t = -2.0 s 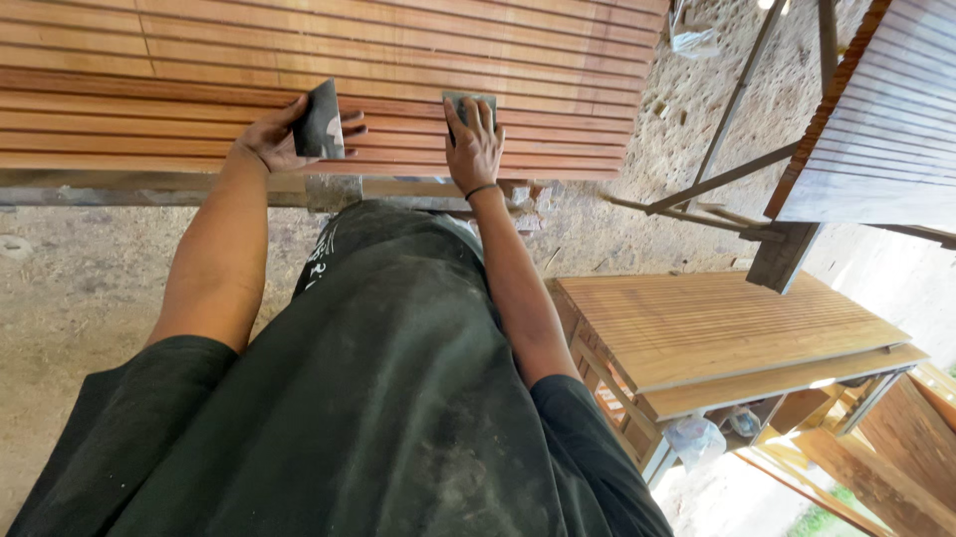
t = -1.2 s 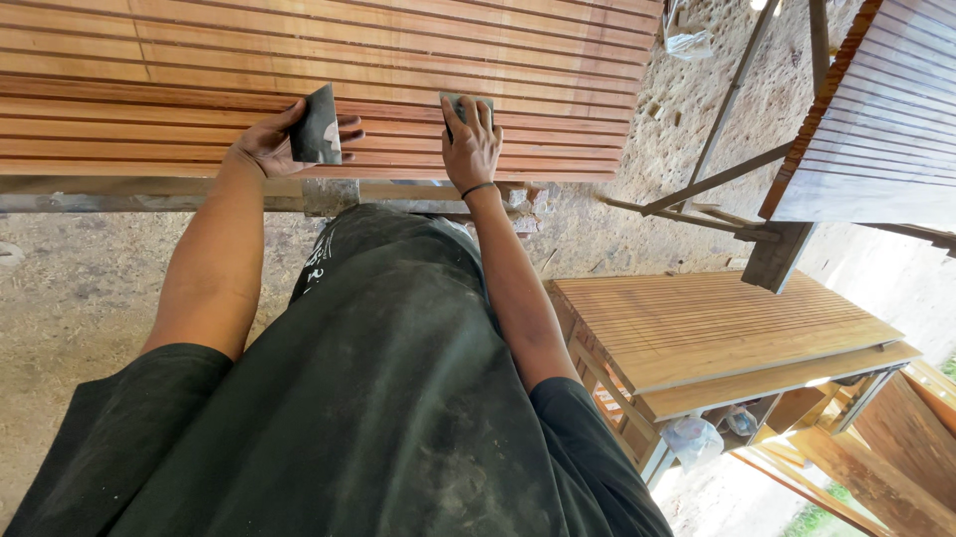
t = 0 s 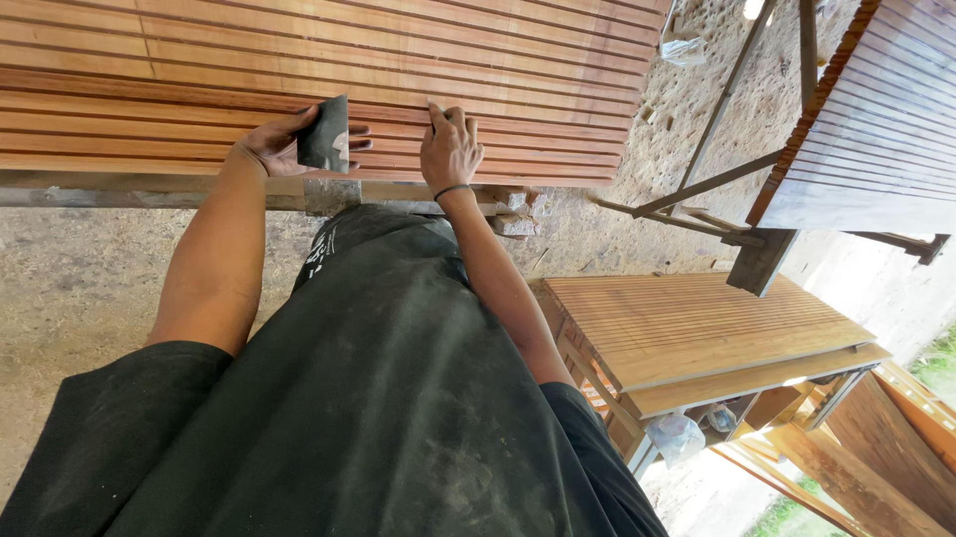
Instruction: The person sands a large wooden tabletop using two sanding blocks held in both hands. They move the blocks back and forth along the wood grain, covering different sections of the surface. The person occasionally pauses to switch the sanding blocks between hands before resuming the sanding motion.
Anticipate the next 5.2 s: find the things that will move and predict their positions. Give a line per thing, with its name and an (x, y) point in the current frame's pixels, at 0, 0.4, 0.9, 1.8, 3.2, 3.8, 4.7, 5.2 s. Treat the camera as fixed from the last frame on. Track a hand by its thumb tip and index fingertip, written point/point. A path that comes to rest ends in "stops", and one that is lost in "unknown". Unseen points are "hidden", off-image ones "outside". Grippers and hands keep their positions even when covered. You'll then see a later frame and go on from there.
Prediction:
wide metal scraper with putty blob: (324, 136) (326, 140) (327, 141) (329, 148) (338, 143) (336, 146) (347, 136) (406, 110)
small metal scraper: (447, 121) (467, 110) (468, 107) (489, 121) (481, 104) (481, 101) (465, 83) (512, 152)
left hand: (313, 109)/(351, 110) (316, 111)/(353, 113) (316, 108)/(354, 115) (317, 113)/(356, 117) (330, 116)/(364, 121) (330, 114)/(364, 122) (340, 103)/(376, 112) (388, 75)/(425, 73)
right hand: (430, 129)/(431, 107) (457, 125)/(452, 95) (452, 120)/(449, 90) (478, 123)/(470, 100) (473, 122)/(468, 90) (466, 117)/(461, 86) (457, 94)/(457, 72) (515, 168)/(520, 136)

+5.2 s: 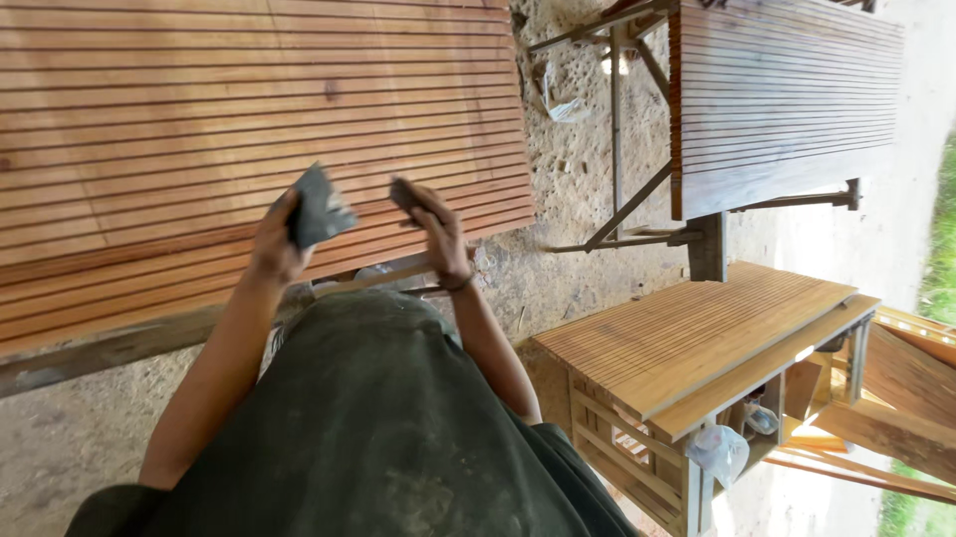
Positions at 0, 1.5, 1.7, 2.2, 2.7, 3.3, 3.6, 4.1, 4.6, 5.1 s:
wide metal scraper with putty blob: (318, 209) (366, 197) (331, 176) (172, 184) (201, 234) (240, 228) stops
small metal scraper: (408, 198) (456, 228) (427, 218) (420, 203) (390, 223) (382, 203) (367, 205) (370, 203) (371, 201) (379, 199)
left hand: (291, 188)/(322, 180) (344, 181)/(344, 223) (301, 163)/(314, 203) (148, 172)/(161, 161) (188, 214)/(196, 192) (220, 213)/(251, 193) (210, 223)/(249, 204) stops
right hand: (418, 210)/(406, 184) (446, 259)/(419, 228) (426, 254)/(394, 220) (413, 203)/(400, 186) (389, 229)/(375, 215) (381, 212)/(365, 193) (366, 217)/(351, 198) (369, 220)/(354, 199) (370, 220)/(357, 197) (379, 220)/(360, 201)

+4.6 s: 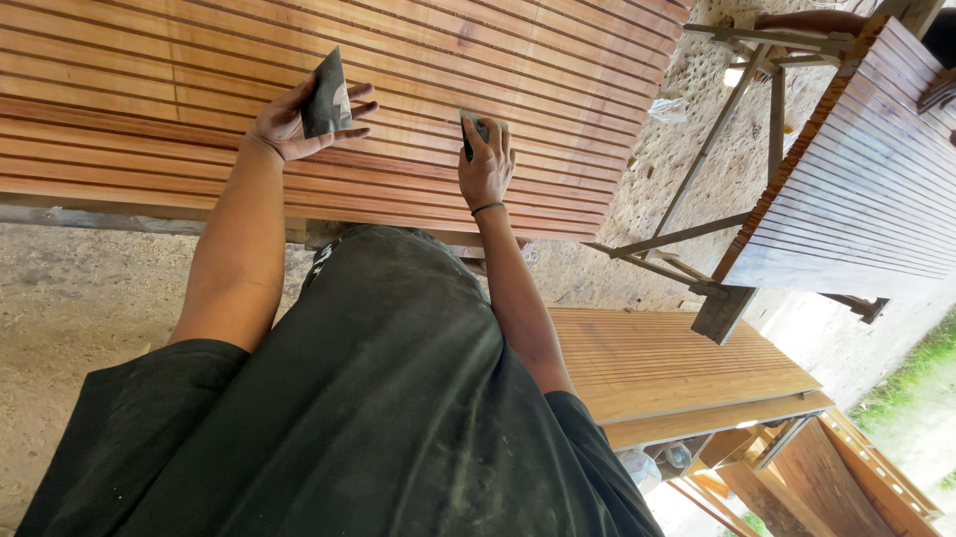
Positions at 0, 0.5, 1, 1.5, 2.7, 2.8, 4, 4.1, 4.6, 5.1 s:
wide metal scraper with putty blob: (327, 98) (326, 98) (330, 98) (326, 101) (309, 104) (311, 115) (346, 47) (348, 32) (347, 20) (326, 42)
small metal scraper: (476, 130) (485, 130) (484, 134) (467, 123) (471, 122) (470, 135) (446, 138) (456, 136) (468, 147) (434, 165)
left hand: (312, 74)/(359, 79) (307, 75)/(352, 77) (311, 76)/(355, 78) (305, 74)/(352, 76) (293, 85)/(343, 88) (293, 92)/(342, 91) (341, 8)/(383, 13) (340, 6)/(378, 9) outside outside
right hand: (464, 148)/(465, 118) (471, 152)/(464, 121) (479, 143)/(477, 124) (458, 133)/(452, 111) (467, 140)/(454, 117) (472, 146)/(458, 123) (450, 142)/(432, 123) (457, 147)/(438, 131) (472, 156)/(456, 132) (436, 177)/(419, 155)

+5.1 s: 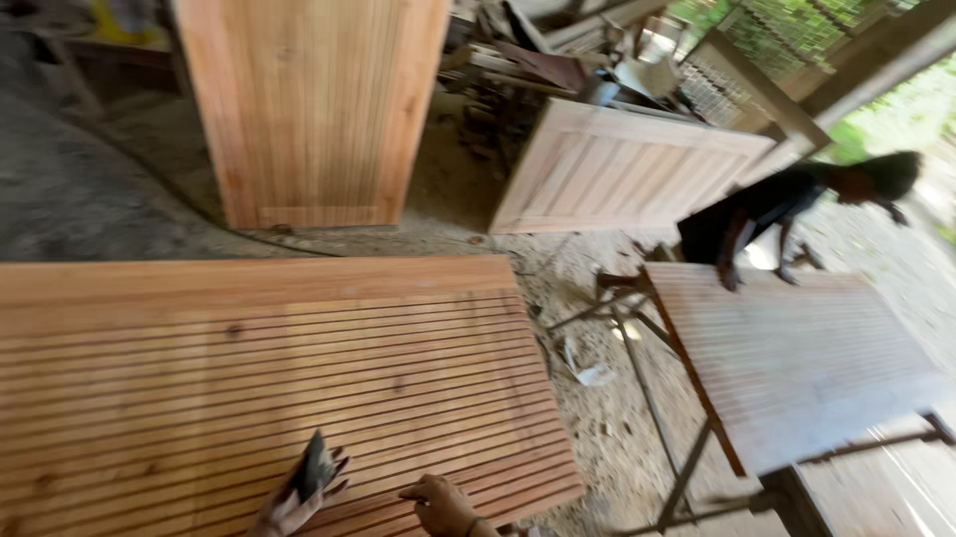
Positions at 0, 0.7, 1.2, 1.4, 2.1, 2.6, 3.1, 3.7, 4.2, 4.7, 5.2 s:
wide metal scraper with putty blob: (314, 467) (283, 483) (295, 405) (317, 443) (442, 419) (413, 407) (423, 414) (414, 408) (404, 409) (416, 409) (417, 408)
small metal scraper: (414, 495) (373, 453) (368, 397) (392, 418) (501, 450) (508, 435) (473, 430) (449, 443) (483, 432) (484, 426) (487, 423)
left hand: (310, 414)/(337, 404) (261, 463)/(296, 451) (290, 378)/(312, 372) (305, 350)/(323, 346) (420, 402)/(430, 405) (393, 388)/(390, 412) (411, 407)/(419, 409) (402, 399)/(407, 409) (382, 401)/(393, 408) (393, 392)/(395, 427) (405, 401)/(401, 431)
right hand: (419, 503)/(401, 497) (376, 461)/(359, 454) (368, 408)/(354, 398) (395, 428)/(382, 411) (500, 461)/(489, 429) (510, 456)/(491, 431) (473, 454)/(452, 429) (453, 464)/(429, 442) (501, 448)/(494, 426) (492, 447)/(469, 435) (486, 448)/(465, 427)

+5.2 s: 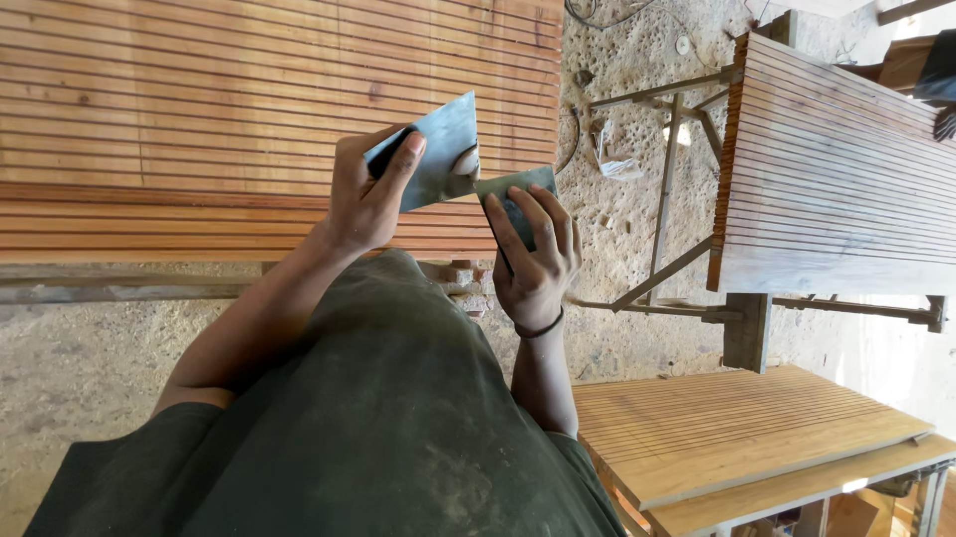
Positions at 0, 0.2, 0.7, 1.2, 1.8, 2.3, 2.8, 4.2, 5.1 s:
wide metal scraper with putty blob: (432, 152) (437, 154) (294, 139) (210, 453) (174, 337) (242, 157) (257, 180) stops
small metal scraper: (517, 201) (510, 200) (491, 195) (464, 210) (471, 202) (472, 196) (457, 182) (464, 168) (464, 168)
left hand: (416, 138)/(406, 176) (421, 140)/(418, 170) (265, 120)/(298, 119) (188, 390)/(199, 482) (79, 412)/(76, 451) (221, 151)/(236, 131) (231, 172)/(247, 151) stops
right hand: (504, 229)/(487, 197) (498, 228)/(479, 191) (503, 201)/(491, 183) (477, 214)/(466, 200) (477, 202)/(468, 187) (468, 209)/(459, 188) (451, 189)/(445, 167) (455, 186)/(447, 166) (459, 173)/(452, 162)

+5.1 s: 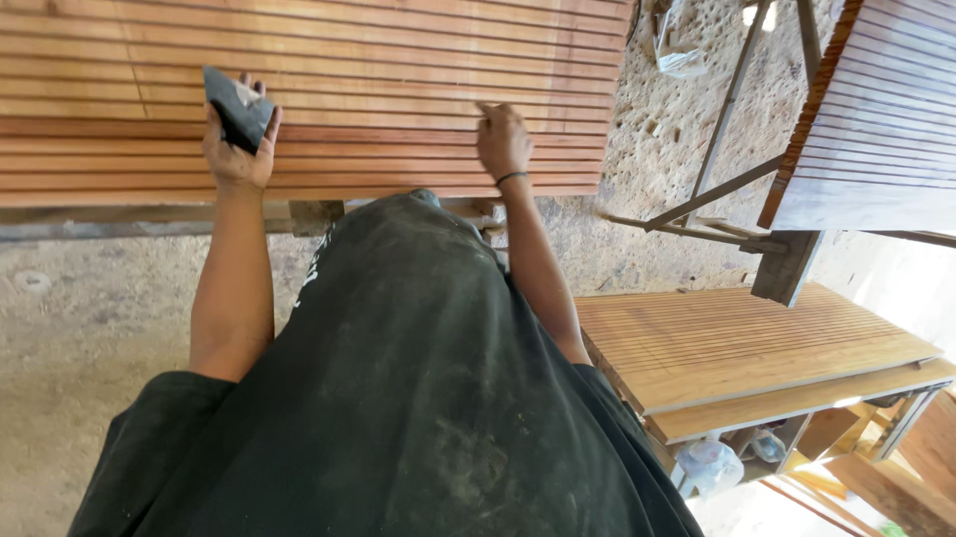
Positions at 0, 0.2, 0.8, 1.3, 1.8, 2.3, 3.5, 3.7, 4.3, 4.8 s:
wide metal scraper with putty blob: (239, 107) (243, 107) (243, 101) (246, 104) (247, 105) (247, 110) (250, 123) (249, 117) (255, 117) (259, 121)
small metal scraper: (490, 115) (499, 131) (480, 131) (484, 130) (504, 128) (466, 131) (486, 110) (502, 105) (479, 95) (484, 90)
left hand: (207, 108)/(228, 80) (211, 103)/(232, 76) (211, 100)/(231, 76) (211, 97)/(234, 73) (214, 106)/(233, 81) (213, 103)/(234, 78) (216, 113)/(238, 89) (215, 114)/(236, 91) (222, 115)/(241, 90) (225, 118)/(246, 92)
right hand: (484, 122)/(476, 105) (500, 139)/(490, 118) (473, 144)/(467, 117) (474, 146)/(468, 116) (498, 135)/(491, 116) (462, 133)/(456, 116) (487, 124)/(472, 101) (499, 109)/(489, 88) (479, 107)/(469, 83) (485, 105)/(472, 76)

